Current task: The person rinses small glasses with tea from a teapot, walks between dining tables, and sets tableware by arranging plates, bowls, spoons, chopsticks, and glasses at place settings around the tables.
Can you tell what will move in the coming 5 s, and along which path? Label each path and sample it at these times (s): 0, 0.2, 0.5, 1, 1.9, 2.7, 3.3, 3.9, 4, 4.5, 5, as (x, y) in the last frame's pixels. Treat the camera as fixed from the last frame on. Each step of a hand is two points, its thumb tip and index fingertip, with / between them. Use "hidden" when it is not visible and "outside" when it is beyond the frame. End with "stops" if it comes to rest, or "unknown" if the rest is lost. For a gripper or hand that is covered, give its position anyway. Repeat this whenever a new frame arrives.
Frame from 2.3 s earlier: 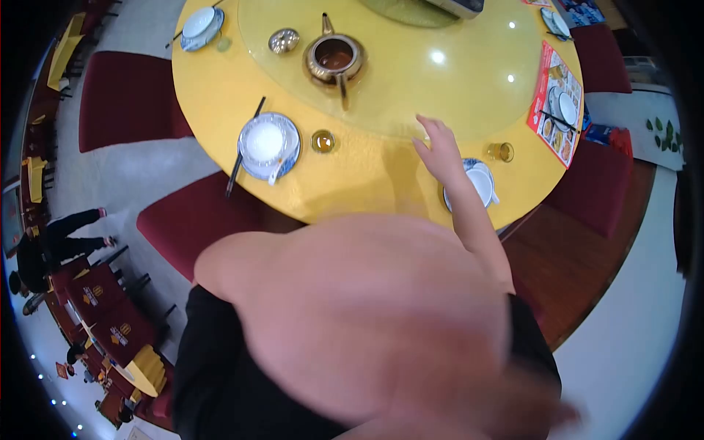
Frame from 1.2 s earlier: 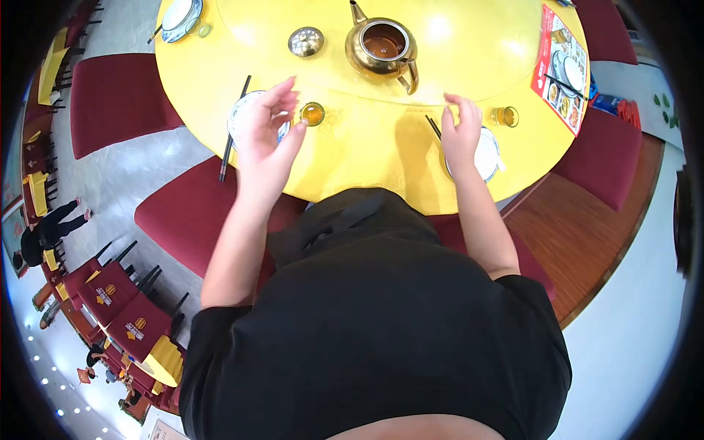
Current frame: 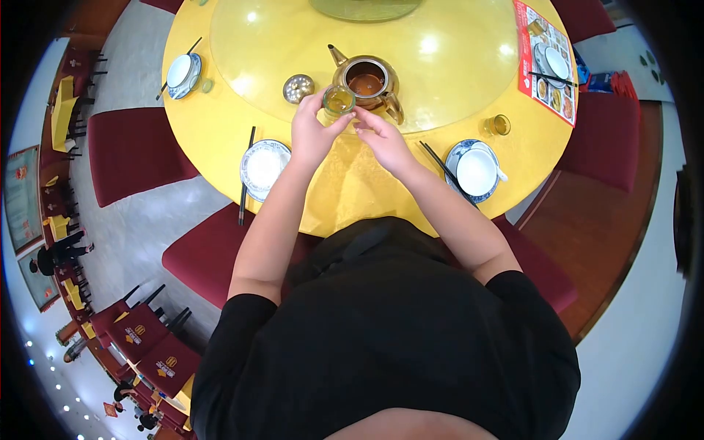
small clear glass: (338, 101) (347, 92) (358, 85) (349, 89) (325, 151) stops
left hand: (350, 116)/(332, 91) (357, 104)/(337, 80) (367, 96)/(344, 77) (354, 99)/(336, 70) (327, 156)/(311, 133) (525, 327)/(543, 315) (538, 313)/(550, 285) (528, 313)/(535, 292) (532, 311)/(535, 290) (541, 315)/(536, 290) (538, 216)/(532, 200)
right hand: (357, 132)/(352, 105) (360, 125)/(354, 102) (368, 113)/(356, 104) (361, 113)/(352, 102) (435, 222)/(433, 211) (488, 402)/(492, 397) (553, 333)/(554, 324) (579, 269)/(575, 259) (586, 253)/(581, 244) (622, 202)/(618, 198) (617, 169)/(610, 160)

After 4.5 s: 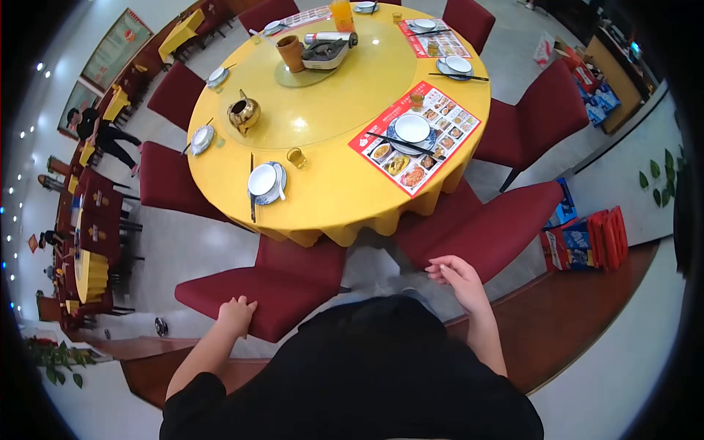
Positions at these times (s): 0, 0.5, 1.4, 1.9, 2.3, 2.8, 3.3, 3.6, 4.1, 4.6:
small clear glass: (296, 157) (296, 157) (296, 157) (296, 157) (296, 157) (296, 157) (294, 157) (293, 147) (292, 111) (298, 103)
brass teapot: (243, 113) (243, 113) (249, 114) (267, 103) (301, 113) (314, 107) stops
round metal teapot lid: hidden hidden (234, 109) (244, 107) (267, 127) (277, 127) stops
left hand: (242, 334)/(254, 304) (252, 195)/(254, 181) (297, 138)/(286, 134) (311, 117)/(313, 120) (283, 139)/(277, 138) (294, 136)/(285, 136) (298, 163)/(288, 152) (296, 152)/(287, 144) (296, 114)/(288, 109) (302, 101)/(294, 103)
right hand: (440, 270)/(433, 262) (422, 203)/(419, 195) (352, 153)/(356, 153) (339, 128)/(342, 124) (351, 135)/(349, 117) (361, 116)/(361, 101) (313, 162)/(306, 146) (308, 156)/(301, 140) (301, 122)/(302, 111) (305, 109)/(306, 106)

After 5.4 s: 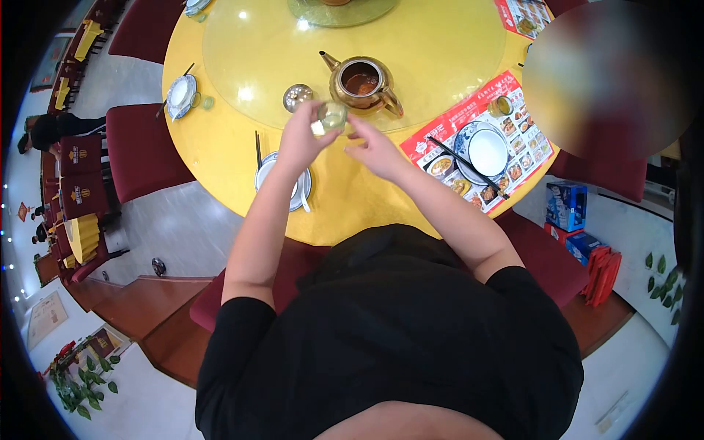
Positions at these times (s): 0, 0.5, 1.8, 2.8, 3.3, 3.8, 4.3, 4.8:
small clear glass: (329, 117) (330, 152) (342, 162) stops
brass teapot: (361, 82) (361, 82) (361, 82) (361, 82) (361, 82) (361, 82) (361, 82) (391, 92)
round metal teapot lid: (297, 98) (297, 98) (297, 98) (297, 98) (297, 98) (297, 98) (297, 98) (333, 102)
round glass turntable: (350, 38) (350, 38) (350, 38) (350, 38) (350, 38) (350, 38) (350, 38) (381, 28)
left hand: (342, 129)/(323, 105) (335, 166)/(320, 143) (502, 347)/(530, 320) (573, 293)/(578, 258) (571, 298)/(573, 260) (570, 295)/(565, 266) (481, 110)/(456, 106) (483, 104)/(460, 99)
right hand: (345, 150)/(347, 117) (345, 178)/(343, 147) (547, 347)/(553, 342) (599, 299)/(603, 291) (621, 235)/(620, 229) (620, 174)/(620, 172) (594, 140)/(590, 133) (543, 122)/(531, 102)

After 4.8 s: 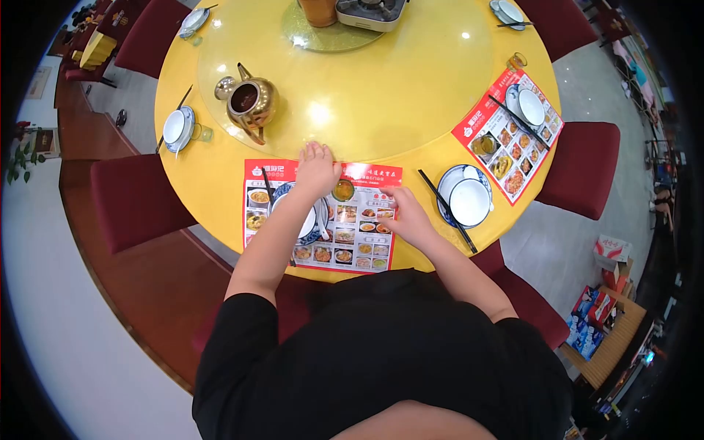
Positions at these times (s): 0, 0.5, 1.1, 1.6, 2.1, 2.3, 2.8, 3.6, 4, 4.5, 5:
small clear glass: (343, 189) (343, 189) (343, 189) (342, 194) (344, 170) (352, 152) (363, 120) (370, 114) (350, 136) (340, 185) (342, 184)
brass teapot: (251, 102) (297, 115) (360, 109) (371, 107) stops
round metal teapot lid: (225, 88) (250, 113) (297, 125) (307, 126) stops
round glass turntable: (341, 55) (339, 64) (342, 68) stops
left hand: (336, 163)/(322, 146) (357, 173)/(358, 167) (331, 173)/(324, 155) (331, 181)/(329, 165) (350, 186)/(331, 161) (357, 168)/(339, 144) (367, 132)/(354, 116) (388, 106)/(355, 115) (357, 149)/(342, 129) (339, 198)/(331, 175) (351, 167)/(337, 143)
right hand: (382, 221)/(383, 192) (367, 212)/(373, 175) (356, 202)/(358, 172) (347, 207)/(347, 182) (349, 186)/(351, 159) (356, 168)/(361, 139) (362, 135)/(380, 126) (377, 105)/(369, 117) (349, 150)/(372, 128) (345, 196)/(349, 175) (430, 224)/(444, 205)

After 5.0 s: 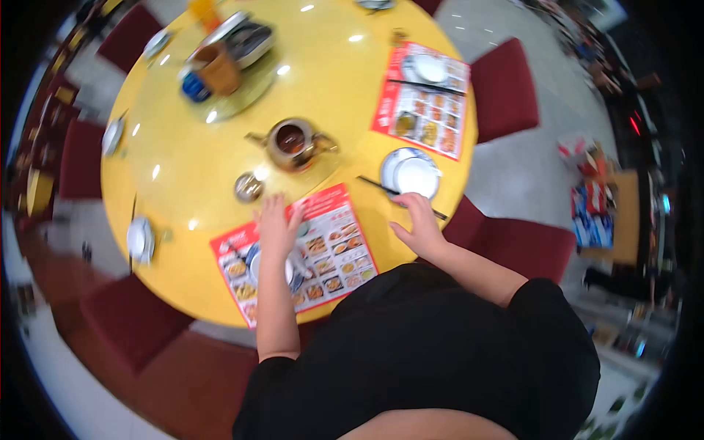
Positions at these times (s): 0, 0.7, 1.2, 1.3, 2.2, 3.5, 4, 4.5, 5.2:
brass teapot: (292, 144) (292, 144) (292, 144) (292, 144) (292, 144) (292, 144) (292, 144) (299, 144) (326, 117)
round metal teapot lid: (249, 186) (249, 186) (249, 186) (249, 186) (249, 186) (249, 186) (249, 186) (252, 190) (281, 176)
round glass turntable: (242, 99) (242, 99) (242, 99) (242, 99) (242, 99) (242, 99) (242, 99) (280, 100) (280, 97)
left hand: (302, 209)/(280, 194) (506, 278)/(511, 270) (527, 329)/(538, 298) (526, 328)/(537, 297) (549, 301)/(543, 280) (564, 225)/(561, 224) (453, 122)/(437, 140) (422, 116)/(405, 125) (424, 113)/(408, 125)
right hand: (394, 224)/(397, 202) (564, 302)/(567, 301) (551, 313)/(552, 309) (555, 311)/(556, 306) (572, 255)/(572, 243) (577, 105)/(574, 98) (464, 43)/(451, 37) (392, 70)/(378, 62) (382, 55)/(370, 48)

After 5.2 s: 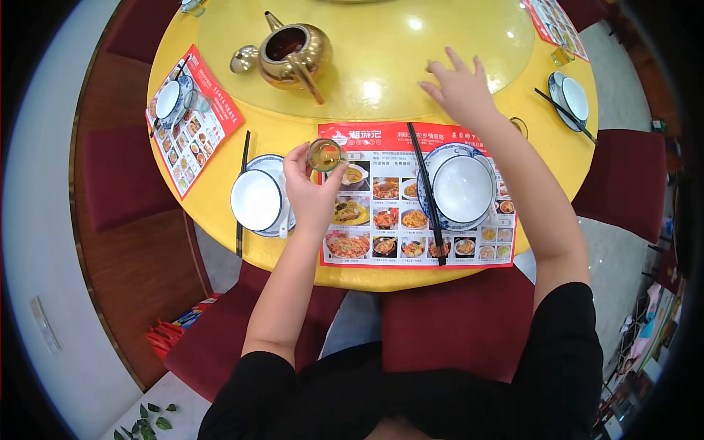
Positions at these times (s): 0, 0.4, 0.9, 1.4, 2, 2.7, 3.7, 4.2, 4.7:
small clear glass: (324, 155) (313, 139) (330, 89) (346, 79) (375, 41) (396, 41) (364, 172) stops
small clear glass: (517, 128) (517, 128) (517, 128) (517, 128) (517, 128) (517, 128) (510, 130) (479, 113) (365, 76)
brass teapot: (294, 55) (337, 58) (405, 53) stops
round metal teapot lid: (244, 59) (268, 69) (302, 74) stops
left hand: (342, 165)/(308, 144) (335, 149)/(299, 130) (355, 105)/(312, 78) (372, 94)/(331, 65) (398, 51)/(363, 24) (413, 48)/(383, 26) (420, 188)/(394, 165) (495, 164)/(475, 115) (386, 105)/(349, 83)
right hand: (424, 82)/(432, 67) (436, 94)/(435, 79) (409, 127)/(409, 116) (396, 116)/(391, 106) (395, 75)/(386, 60) (413, 64)/(393, 63) (517, 145)/(530, 125) (497, 149)/(506, 103) (387, 103)/(398, 73)

